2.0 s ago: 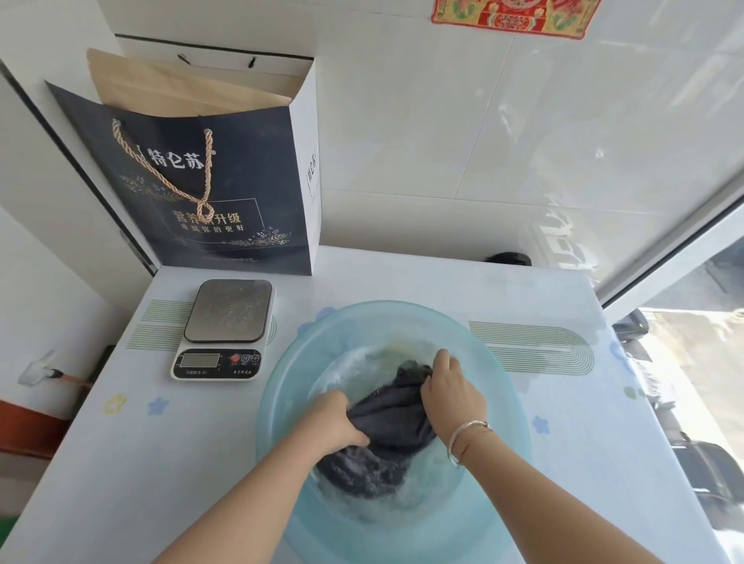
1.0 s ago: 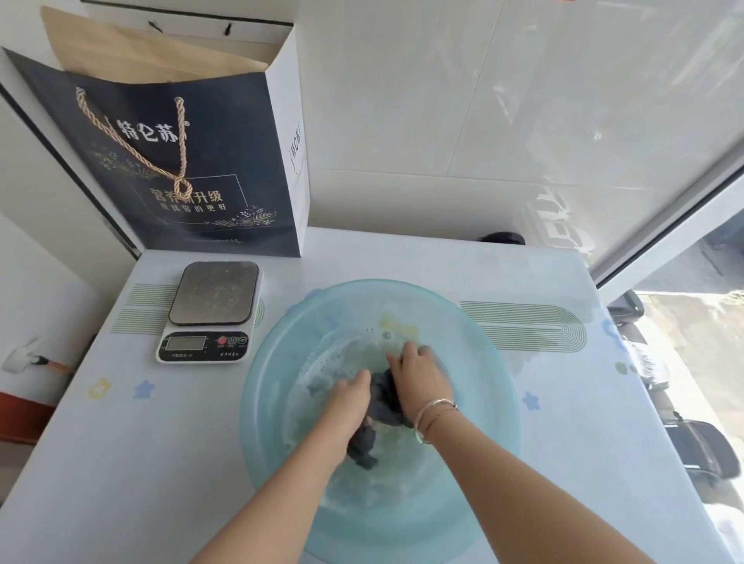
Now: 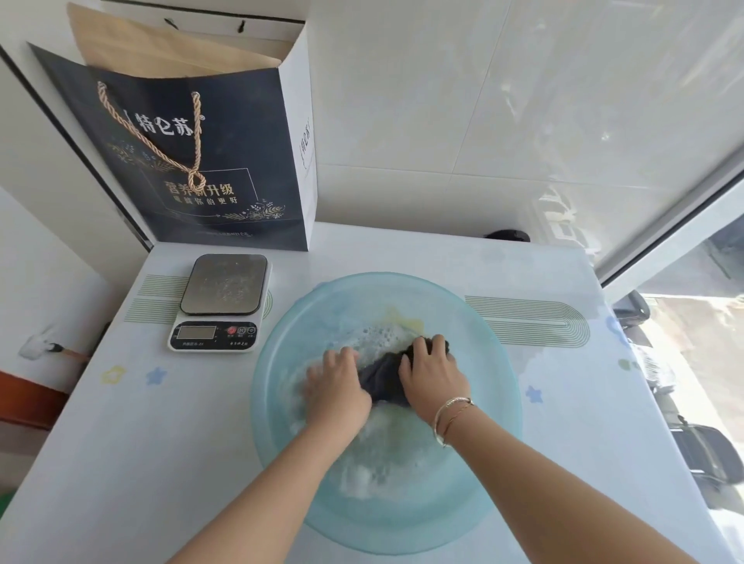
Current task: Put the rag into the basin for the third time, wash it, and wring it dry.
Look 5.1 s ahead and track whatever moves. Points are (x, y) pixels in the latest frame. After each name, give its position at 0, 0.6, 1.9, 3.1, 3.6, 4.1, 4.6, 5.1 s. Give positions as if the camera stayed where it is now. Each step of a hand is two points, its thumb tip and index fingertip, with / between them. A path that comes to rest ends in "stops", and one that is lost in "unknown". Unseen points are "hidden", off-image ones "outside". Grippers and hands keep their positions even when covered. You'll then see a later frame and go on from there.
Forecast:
dark gray rag: (388, 377) (409, 364) (396, 380) (394, 361) (396, 389) (386, 395) (398, 353) (377, 380)
left hand: (351, 377)/(355, 354) (387, 361)/(383, 352) (382, 347)/(384, 368) (369, 336)/(381, 331) (391, 350)/(387, 364) (379, 381)/(383, 395) (371, 378)/(432, 333) (375, 388)/(370, 395)
right hand: (407, 355)/(418, 347) (438, 366)/(436, 350) (395, 399)/(415, 400) (392, 356)/(375, 352) (378, 423)/(388, 412) (402, 388)/(403, 387) (380, 407)/(404, 392) (393, 369)/(390, 381)

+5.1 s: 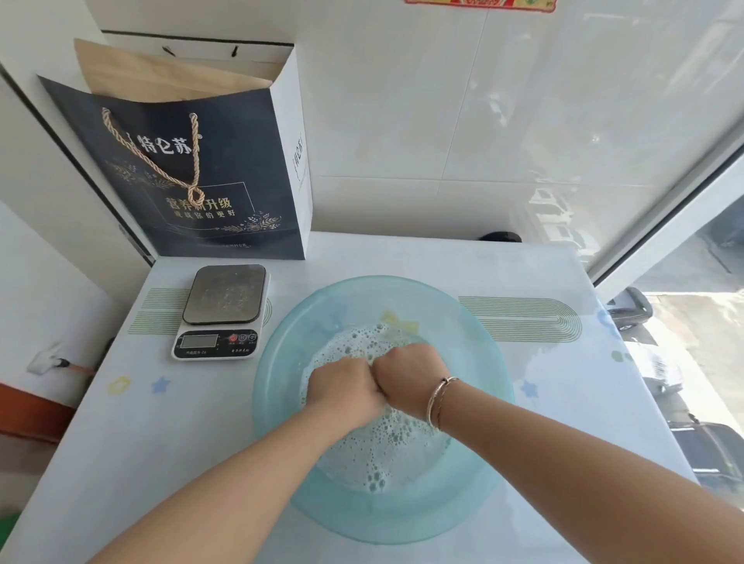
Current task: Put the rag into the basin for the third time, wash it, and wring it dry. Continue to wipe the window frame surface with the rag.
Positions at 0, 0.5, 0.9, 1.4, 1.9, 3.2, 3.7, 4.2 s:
dark gray rag: (374, 379) (375, 379) (381, 379) (385, 334) outside hidden hidden hidden
left hand: (373, 387)/(368, 394) (395, 407)/(381, 407) (396, 411)/(384, 400) (389, 353)/(375, 328) outside unknown
right hand: (389, 368)/(387, 379) (387, 372)/(384, 369) (389, 377)/(396, 375) (388, 358)/(402, 326) outside unknown

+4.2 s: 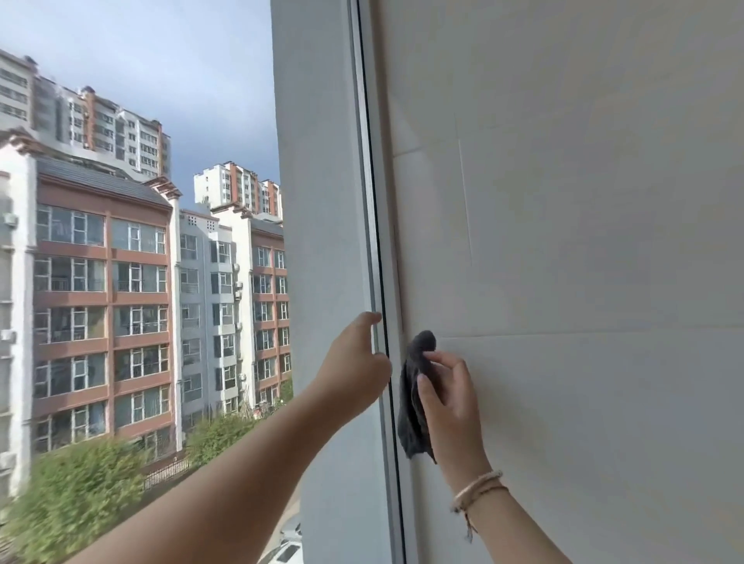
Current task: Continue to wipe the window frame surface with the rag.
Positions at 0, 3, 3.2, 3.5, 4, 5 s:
dark gray rag: (416, 395) (388, 94) (391, 154) (392, 156) (389, 136) (411, 388)
left hand: (371, 353)/(383, 306) (378, 102)/(372, 105) (374, 185)/(380, 164) (379, 176)/(384, 147) (368, 189)/(379, 141) (399, 459)/(402, 398)
right hand: (422, 375)/(422, 358) (377, 111)/(374, 74) (384, 164)/(373, 129) (388, 160)/(378, 122) (383, 146)/(376, 110) (419, 416)/(396, 368)

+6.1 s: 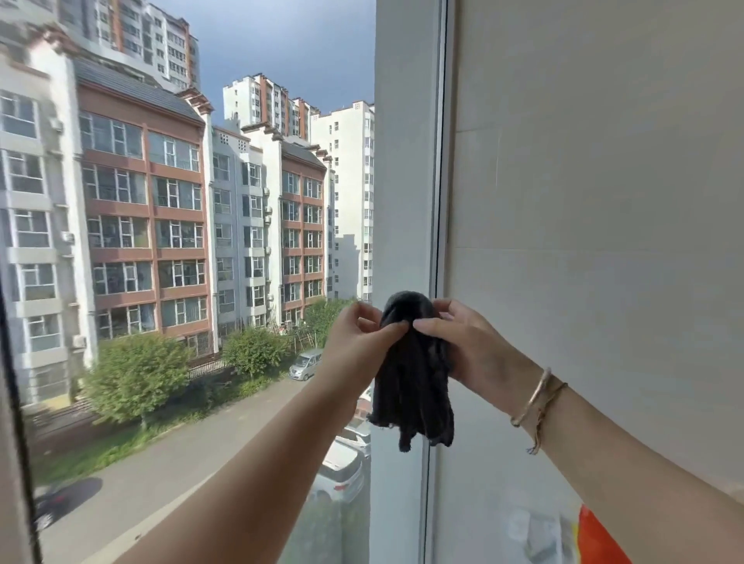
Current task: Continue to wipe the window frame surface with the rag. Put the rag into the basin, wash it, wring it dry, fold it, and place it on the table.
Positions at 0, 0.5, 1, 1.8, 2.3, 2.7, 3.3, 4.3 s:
dark gray rag: (412, 366) outside hidden hidden hidden hidden hidden hidden
left hand: (407, 323)/(390, 325) (93, 537)/outside unknown
right hand: (413, 319)/(410, 313) (194, 461)/(183, 514) unknown

